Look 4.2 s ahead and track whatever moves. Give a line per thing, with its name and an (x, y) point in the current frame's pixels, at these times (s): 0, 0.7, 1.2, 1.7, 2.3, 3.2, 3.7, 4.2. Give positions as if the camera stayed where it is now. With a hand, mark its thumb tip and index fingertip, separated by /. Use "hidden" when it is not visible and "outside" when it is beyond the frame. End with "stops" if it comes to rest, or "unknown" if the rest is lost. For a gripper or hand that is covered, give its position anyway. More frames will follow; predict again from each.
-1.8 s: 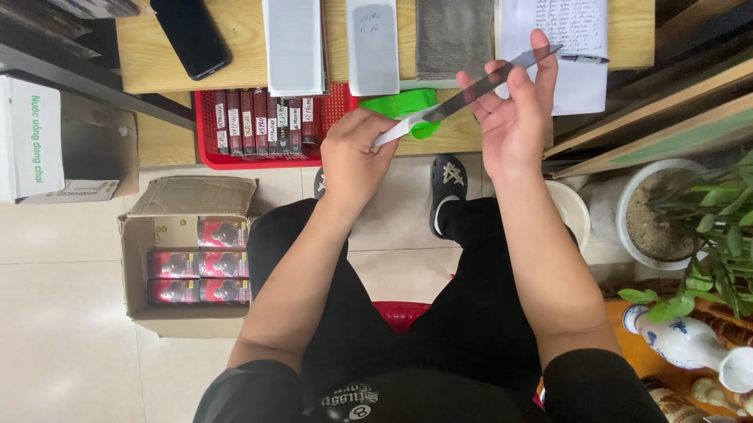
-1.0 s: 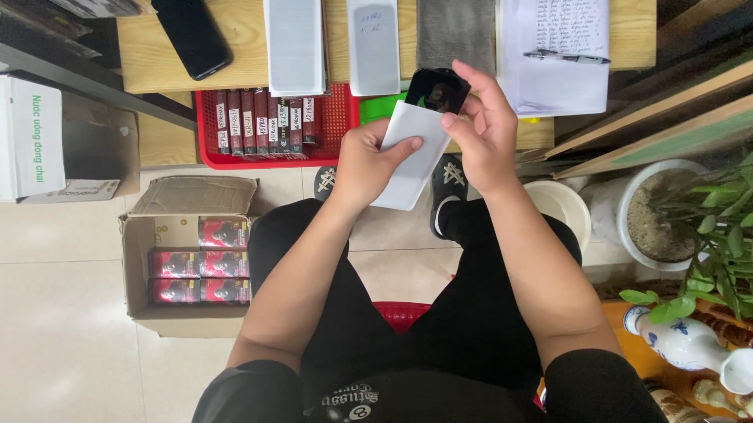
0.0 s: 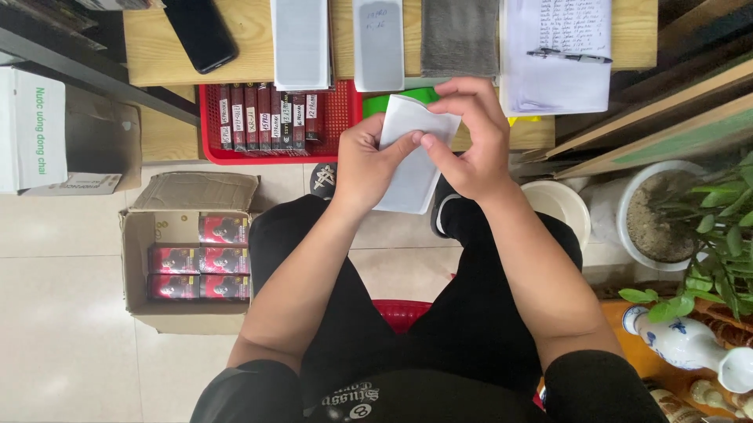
plain white paper sleeve: (413, 155) (370, 132) (424, 119) (437, 137) (417, 156) (385, 143) (360, 103) (371, 65)
left hand: (422, 132)/(417, 130) (318, 69)/(335, 90) (425, 117)/(411, 125) (445, 132)/(429, 140) (420, 106)/(418, 129) (337, 72)/(362, 81) (346, 72)/(353, 90) (386, 102)/(379, 87)
right hand: (426, 131)/(433, 111) (374, 191)/(377, 202) (412, 115)/(417, 145) (473, 80)/(464, 102) (447, 88)/(436, 116) (389, 147)/(385, 160) (389, 145)/(379, 159) (406, 119)/(406, 144)

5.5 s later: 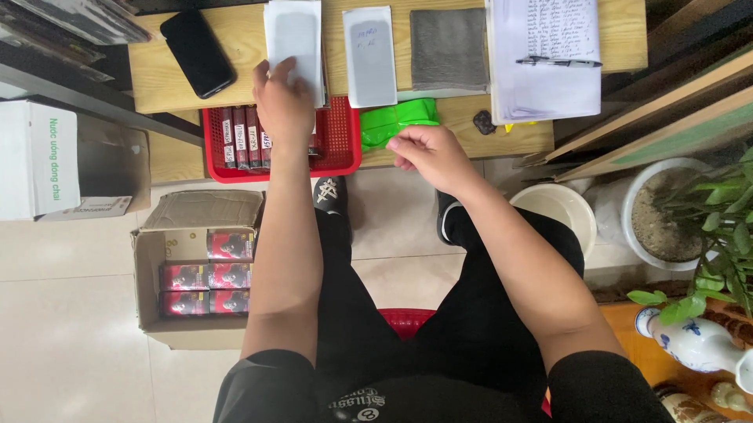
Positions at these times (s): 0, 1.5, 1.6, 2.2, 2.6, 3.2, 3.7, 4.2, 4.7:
white paper sleeve with handwriting: (369, 56) (374, 59) (376, 60) (426, 56) (393, 55) (457, 75) (432, 74) (414, 83) (409, 80)
black smartphone: (198, 53) (198, 53) (198, 53) (198, 53) (198, 53) (197, 53) (202, 53) (217, 30) (211, 27)
left hand: (293, 82)/(293, 61) (368, 95)/(368, 109) (370, 98)/(372, 111) (398, 120)/(399, 126) (375, 131)/(378, 127) (245, 66)/(215, 57) (238, 71)/(194, 62) (251, 68)/(198, 45) (248, 54)/(186, 35)
right hand: (393, 143)/(390, 151) (519, 337)/(505, 340) (514, 349)/(497, 351) outside (506, 214)/(491, 220) (440, 91)/(434, 93) (424, 104)/(418, 95) (420, 110)/(415, 101) (418, 109)/(413, 102)

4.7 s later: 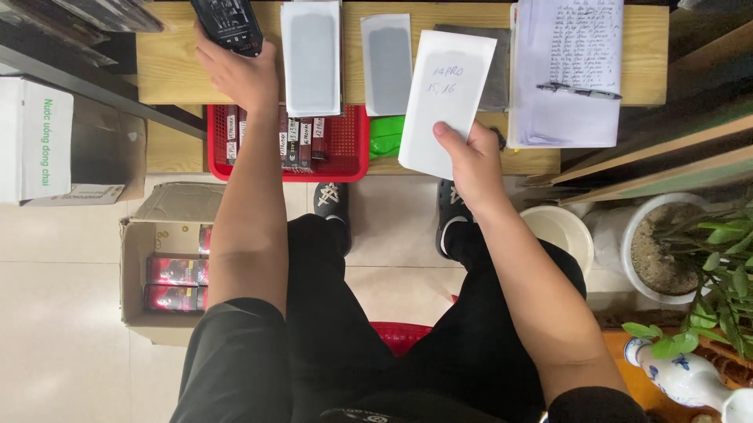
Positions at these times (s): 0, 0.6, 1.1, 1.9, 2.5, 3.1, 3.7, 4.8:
white paper sleeve with handwriting: (446, 103) (440, 107) (443, 106) (415, 137) (402, 154) (420, 154) (443, 201) (447, 226)
black glass screen protector: hidden hidden hidden hidden hidden (434, 76) (469, 122) (470, 150)
black smartphone: (227, 18) (222, 6) outside (232, 12) stops
left hand: (262, 48)/(200, 24) (256, 30)/(189, 3) (268, 24)/(182, 2) (385, 99)/(407, 84) (387, 111)/(439, 115) (412, 119)/(453, 124) (433, 156)/(475, 177) (421, 164)/(496, 181)
right hand: (439, 125)/(432, 116) (434, 129)/(428, 122) (437, 127)/(431, 117) (420, 148)/(412, 165) (392, 190)/(396, 213) (413, 171)/(414, 172) (511, 128)/(451, 93) (529, 102)/(488, 70)

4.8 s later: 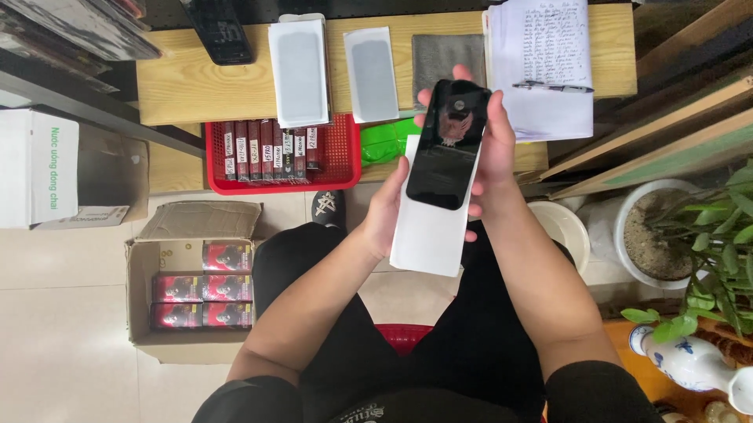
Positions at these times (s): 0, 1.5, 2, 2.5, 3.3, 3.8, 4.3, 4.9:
white paper sleeve with handwriting: (431, 216) (400, 176) (387, 170) (358, 153) (383, 167) (396, 176) (363, 154) (384, 168)
black glass screen protector: (448, 145) (405, 171) (392, 164) (360, 147) (389, 162) (402, 174) (367, 148) (388, 162)
left hand: (402, 159)/(473, 171) (380, 131)/(422, 134) (362, 128)/(406, 125) (323, 106)/(371, 107) (361, 122)/(410, 124) (381, 134)/(426, 143) (327, 108)/(374, 106) (348, 112)/(400, 118)
right hand: (497, 96)/(458, 70) (428, 152)/(418, 101) (408, 182)/(386, 133) (375, 233)/(348, 185) (398, 199)/(372, 154) (437, 157)/(425, 105) (374, 248)/(347, 201) (385, 213)/(360, 167)

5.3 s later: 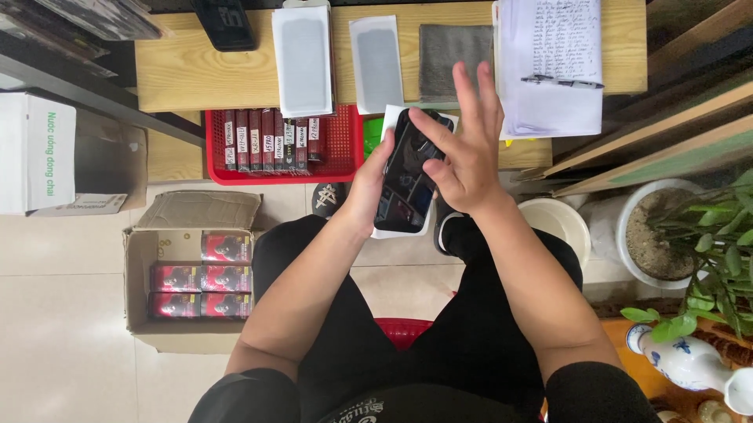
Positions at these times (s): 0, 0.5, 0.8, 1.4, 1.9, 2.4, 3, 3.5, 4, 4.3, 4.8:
white paper sleeve with handwriting: (411, 173) (379, 153) (364, 146) (408, 175) (408, 173) (398, 166) (394, 163) (359, 144) (347, 132) (344, 131) (348, 139)
black glass screen protector: (413, 170) (381, 147) (365, 139) (412, 173) (410, 170) (401, 161) (394, 159) (357, 133) (342, 124) (339, 128) (353, 129)
left hand: (389, 129)/(440, 140) (349, 105)/(400, 103) (325, 101)/(386, 103) (395, 131)/(422, 126) (390, 129)/(422, 124) (369, 121)/(426, 128) (365, 120)/(416, 129) (321, 97)/(373, 94) (309, 101)/(352, 79) (299, 101)/(347, 78) (304, 99)/(320, 75)
right hand: (432, 164)/(411, 111) (394, 208)/(378, 144) (363, 237)/(337, 195) (420, 172)/(403, 116) (427, 155)/(420, 101) (443, 142)/(436, 89) (445, 169)/(424, 104) (408, 221)/(384, 156) (412, 229)/(379, 176) (410, 229)/(380, 173) (398, 225)/(373, 178)

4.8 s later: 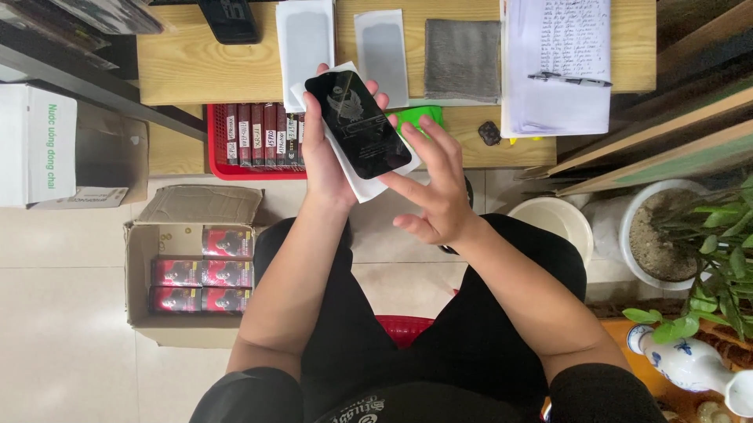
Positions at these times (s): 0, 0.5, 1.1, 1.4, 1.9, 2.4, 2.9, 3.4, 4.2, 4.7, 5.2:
white paper sleeve with handwriting: (353, 135) (353, 133) (345, 130) (345, 130) (356, 137) (358, 140) (365, 147) (374, 149) (409, 139) (405, 137) (390, 139)
black glass screen protector: (358, 125) (358, 123) (344, 120) (345, 120) (361, 125) (365, 126) (379, 136) (391, 148) (420, 160) (433, 157) (458, 155)
left hand: (308, 94)/(325, 70) (307, 95)/(324, 67) (291, 94)/(316, 65) (293, 95)/(319, 67) (312, 97)/(328, 73) (317, 98)/(332, 74) (362, 101)/(368, 76) (388, 113)/(390, 86) (447, 176)/(425, 93) (434, 155)/(407, 88) (417, 132)/(399, 91)
right hand: (403, 223)/(378, 175) (408, 224)/(377, 177) (431, 202)/(402, 149) (427, 205)/(402, 149) (403, 228)/(379, 178) (390, 204)/(391, 197) (400, 222)/(378, 184) (415, 207)/(383, 171) (446, 149)/(444, 95) (461, 126)/(455, 82) (500, 112)/(454, 83)

